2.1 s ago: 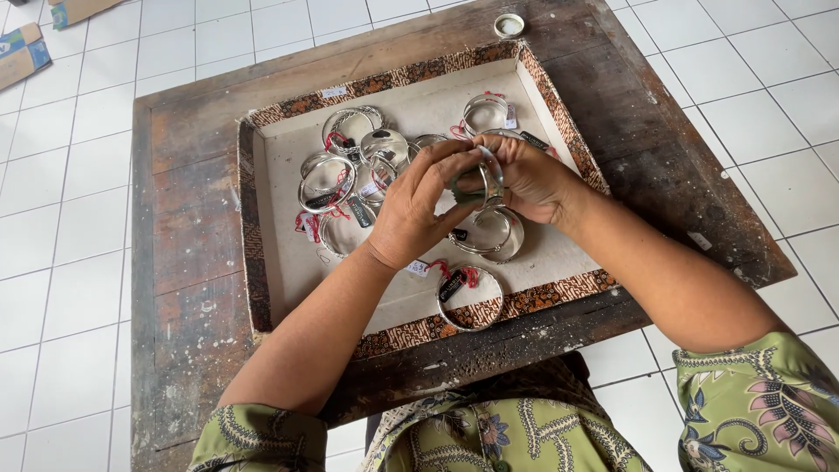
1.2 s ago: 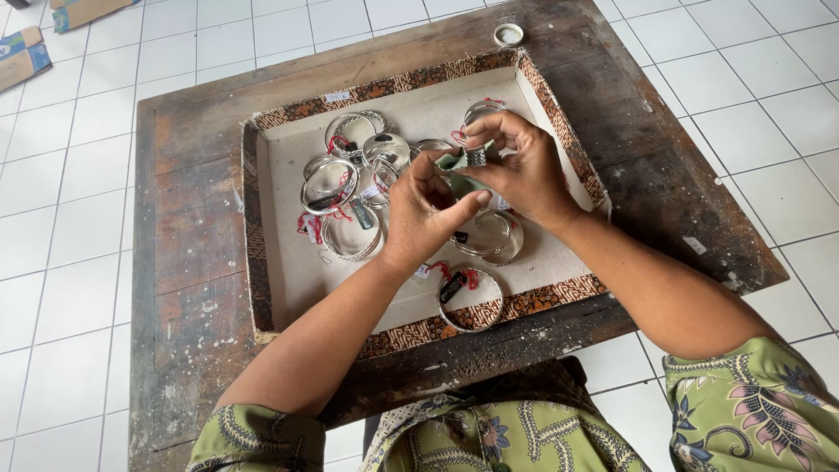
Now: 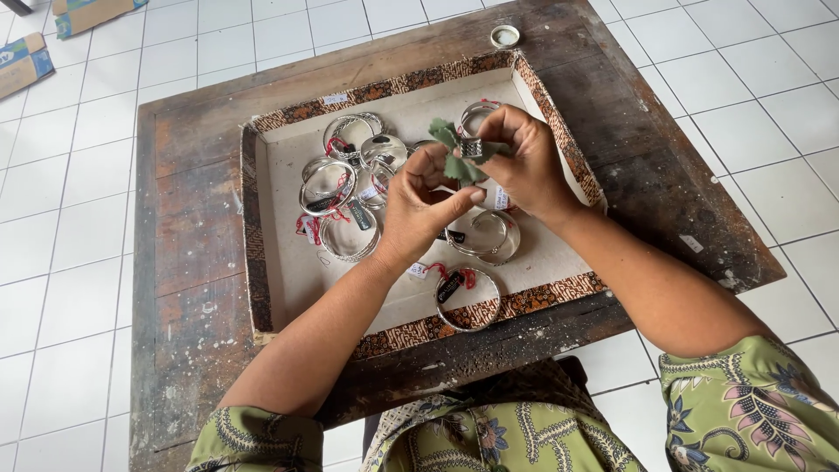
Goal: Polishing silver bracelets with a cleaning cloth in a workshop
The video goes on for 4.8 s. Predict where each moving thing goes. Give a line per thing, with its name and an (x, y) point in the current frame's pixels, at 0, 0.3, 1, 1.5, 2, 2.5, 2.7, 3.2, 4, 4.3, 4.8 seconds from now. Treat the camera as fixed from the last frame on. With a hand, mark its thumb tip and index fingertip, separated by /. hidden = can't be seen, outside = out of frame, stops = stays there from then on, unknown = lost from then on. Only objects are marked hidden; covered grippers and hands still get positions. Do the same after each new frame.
green polishing cloth: (459, 153) (453, 166) (468, 197) (447, 156) (470, 151) (479, 134) (470, 137) (467, 167) (468, 160) (510, 99) (477, 167)
patterned silver bracelet: (472, 152) (475, 159) (484, 181) (471, 151) (461, 167) (447, 152) (431, 148) (428, 156) (431, 156) stops
left hand: (485, 193)/(461, 155) (488, 198)/(456, 127) (471, 197)/(482, 149) (474, 182)/(444, 144) (472, 180)/(452, 148) (439, 160)/(448, 143) (419, 152)/(422, 121) (417, 150)/(415, 125) stops
right hand: (473, 158)/(477, 140) (446, 161)/(462, 157) (455, 183)/(446, 180) (448, 161)/(461, 122) (484, 146)/(470, 133) (471, 129)/(482, 134) (474, 135)/(484, 123) (460, 163)/(451, 147) (461, 149)/(459, 147) (502, 107)/(515, 109) (450, 170)/(457, 155)

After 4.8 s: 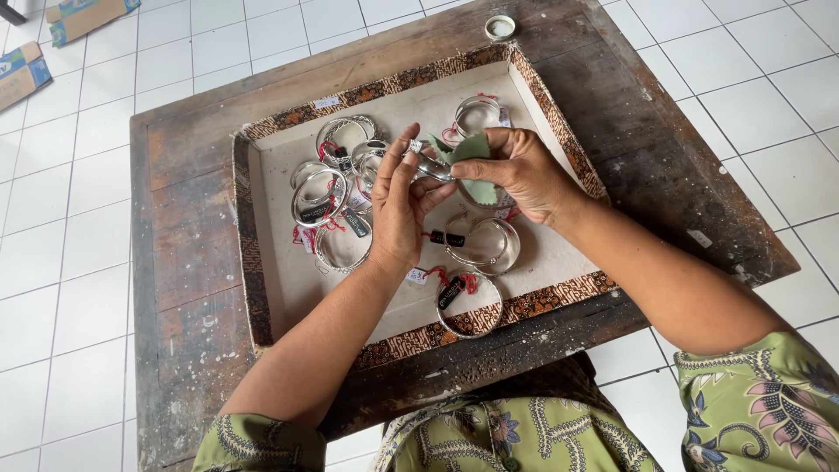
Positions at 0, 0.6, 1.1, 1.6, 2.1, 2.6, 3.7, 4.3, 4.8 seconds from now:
green polishing cloth: (475, 168) (461, 172) (461, 186) (452, 190) (460, 188) (475, 166) (457, 176) (440, 164) (455, 172)
patterned silver bracelet: (431, 161) (431, 160) (435, 161) (424, 164) (431, 163) (449, 162) (424, 155) (423, 154) (436, 159)
left hand: (409, 155)/(414, 131) (408, 155)/(412, 131) (417, 158)/(424, 137) (404, 160)/(418, 136) (406, 160)/(419, 138) (429, 161)/(436, 150) (404, 160)/(406, 129) (410, 162)/(412, 132) (427, 164)/(433, 138)
right hand: (447, 172)/(453, 156) (461, 145)/(438, 146) (445, 159)/(451, 176) (439, 175)/(437, 175) (449, 165)/(446, 161) (473, 131)/(469, 143) (444, 180)/(447, 148) (443, 162)/(429, 148) (439, 166)/(458, 187)

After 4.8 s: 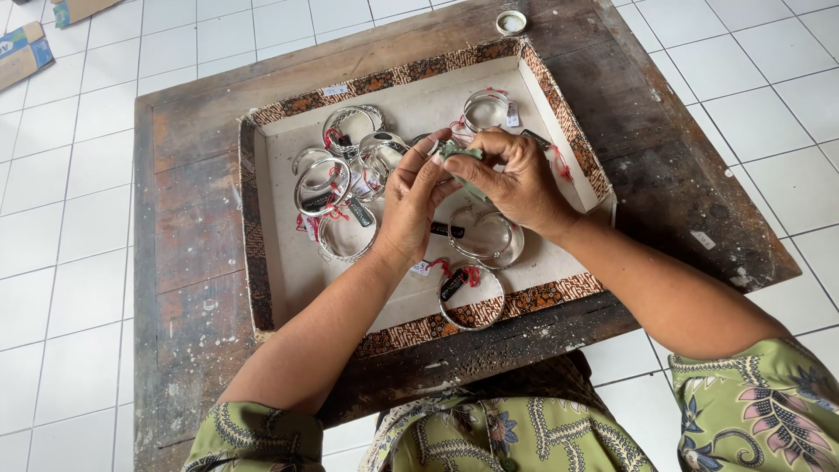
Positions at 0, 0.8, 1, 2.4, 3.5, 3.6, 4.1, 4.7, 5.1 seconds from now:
green polishing cloth: (465, 164) (462, 159) (478, 163) (485, 173) (475, 192) (478, 196) (492, 181) (515, 129) (521, 120)
patterned silver bracelet: (446, 151) (447, 151) (447, 152) (457, 147) (457, 155) (455, 156) (456, 179) (435, 150) (391, 106)
left hand: (437, 156)/(443, 131) (435, 155)/(446, 130) (440, 157)/(452, 132) (447, 166)/(443, 114) (432, 158)/(443, 127) (432, 158)/(445, 127) (440, 162)/(464, 141) (419, 140)/(413, 98) (392, 133)/(361, 90)
right hand: (450, 158)/(468, 180) (452, 164)/(462, 178) (449, 163)/(466, 179) (448, 188)/(454, 116) (439, 190)/(475, 134) (444, 199)/(474, 138) (472, 216)/(491, 170) (488, 145)/(487, 137) (459, 188)/(448, 174)

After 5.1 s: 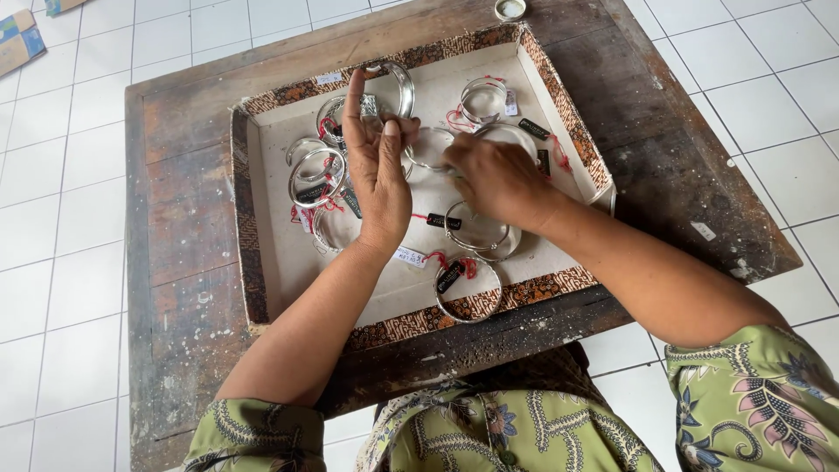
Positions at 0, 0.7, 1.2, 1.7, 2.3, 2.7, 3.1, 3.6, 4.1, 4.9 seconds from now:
green polishing cloth: (520, 108) (529, 92) (536, 104) (488, 167) (505, 184) (505, 184) (506, 194) (504, 202) (444, 127) (484, 148)
patterned silver bracelet: (385, 94) (409, 102) (406, 116) (404, 108) stops
slotted silver cuff bracelet: (484, 101) (484, 101) (484, 101) (484, 101) (451, 124) (463, 148) (417, 90) (435, 123) (443, 145) (472, 154)
open silver bangle: (433, 148) (495, 58) (493, 41) (432, 177) (426, 185) (423, 190) (419, 195) stops
left hand: (387, 122)/(355, 77) (426, 139)/(423, 98) (408, 165)/(429, 117) (420, 153)/(425, 107) (430, 141)/(407, 92) (463, 162)/(447, 153) (415, 123)/(412, 112) (448, 150)/(453, 146) (461, 158)/(469, 147) (476, 175)/(486, 175)
right hand: (457, 179)/(445, 165) (492, 96)/(497, 96) (496, 92)/(498, 81) (473, 162)/(443, 166) (480, 132)/(470, 133) (500, 116)/(483, 122) (494, 182)/(494, 168) (487, 183)/(486, 179) (458, 149)/(449, 144) (475, 124)/(449, 119)

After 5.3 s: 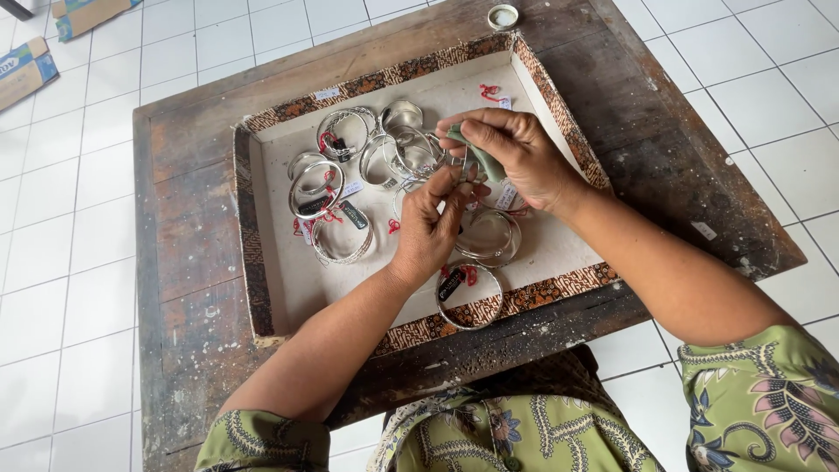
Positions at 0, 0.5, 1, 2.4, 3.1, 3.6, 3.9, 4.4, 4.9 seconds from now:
green polishing cloth: (478, 152) (456, 162) (453, 159) (451, 146) (465, 143) (457, 145) (455, 152) (464, 143) (479, 155)
slotted silver cuff bracelet: (467, 163) (454, 178) hidden hidden (466, 162) (463, 164) (462, 166) (460, 168) (443, 140)
left hand: (470, 184)/(480, 183) (455, 179)/(462, 172) (451, 180)/(459, 176) (451, 179)/(462, 173) (466, 185)/(477, 183) (458, 186)/(468, 187) (452, 186)/(462, 187) (473, 191)/(473, 184) (438, 162)/(437, 145)
right hand: (464, 125)/(441, 121) (451, 151)/(430, 139) (451, 155)/(427, 139) (447, 166)/(431, 122) (468, 122)/(439, 131) (450, 162)/(431, 112) (442, 172)/(429, 124) (462, 140)/(436, 131) (474, 121)/(457, 119)

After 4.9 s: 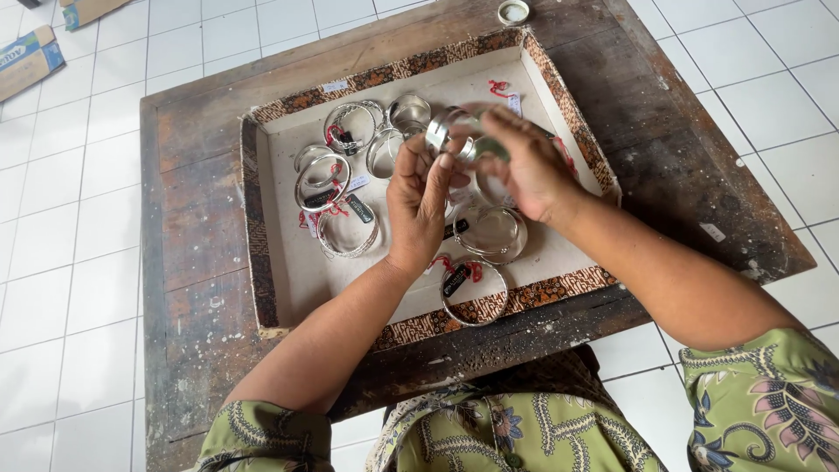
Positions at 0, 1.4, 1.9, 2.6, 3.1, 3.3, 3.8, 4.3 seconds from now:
green polishing cloth: (488, 149) (489, 119) (474, 159) (471, 148) (481, 140) (477, 160) (463, 187) (465, 144)
slotted silver cuff bracelet: (452, 134) (481, 148) (477, 180) (477, 167) (458, 161) (441, 154) (429, 145) (437, 137)
left hand: (447, 156)/(445, 139) (488, 182)/(471, 171) (495, 187)/(478, 181) (476, 179)/(480, 181) (450, 172)/(457, 176) (429, 159)/(441, 134) (405, 155)/(410, 121) (448, 155)/(431, 114)
right hand: (484, 116)/(465, 113) (494, 100)/(469, 102) (482, 133)/(480, 159) (478, 123)/(458, 146) (487, 119)/(467, 142) (474, 137)/(454, 145) (441, 166)/(442, 168) (466, 143)/(474, 130)

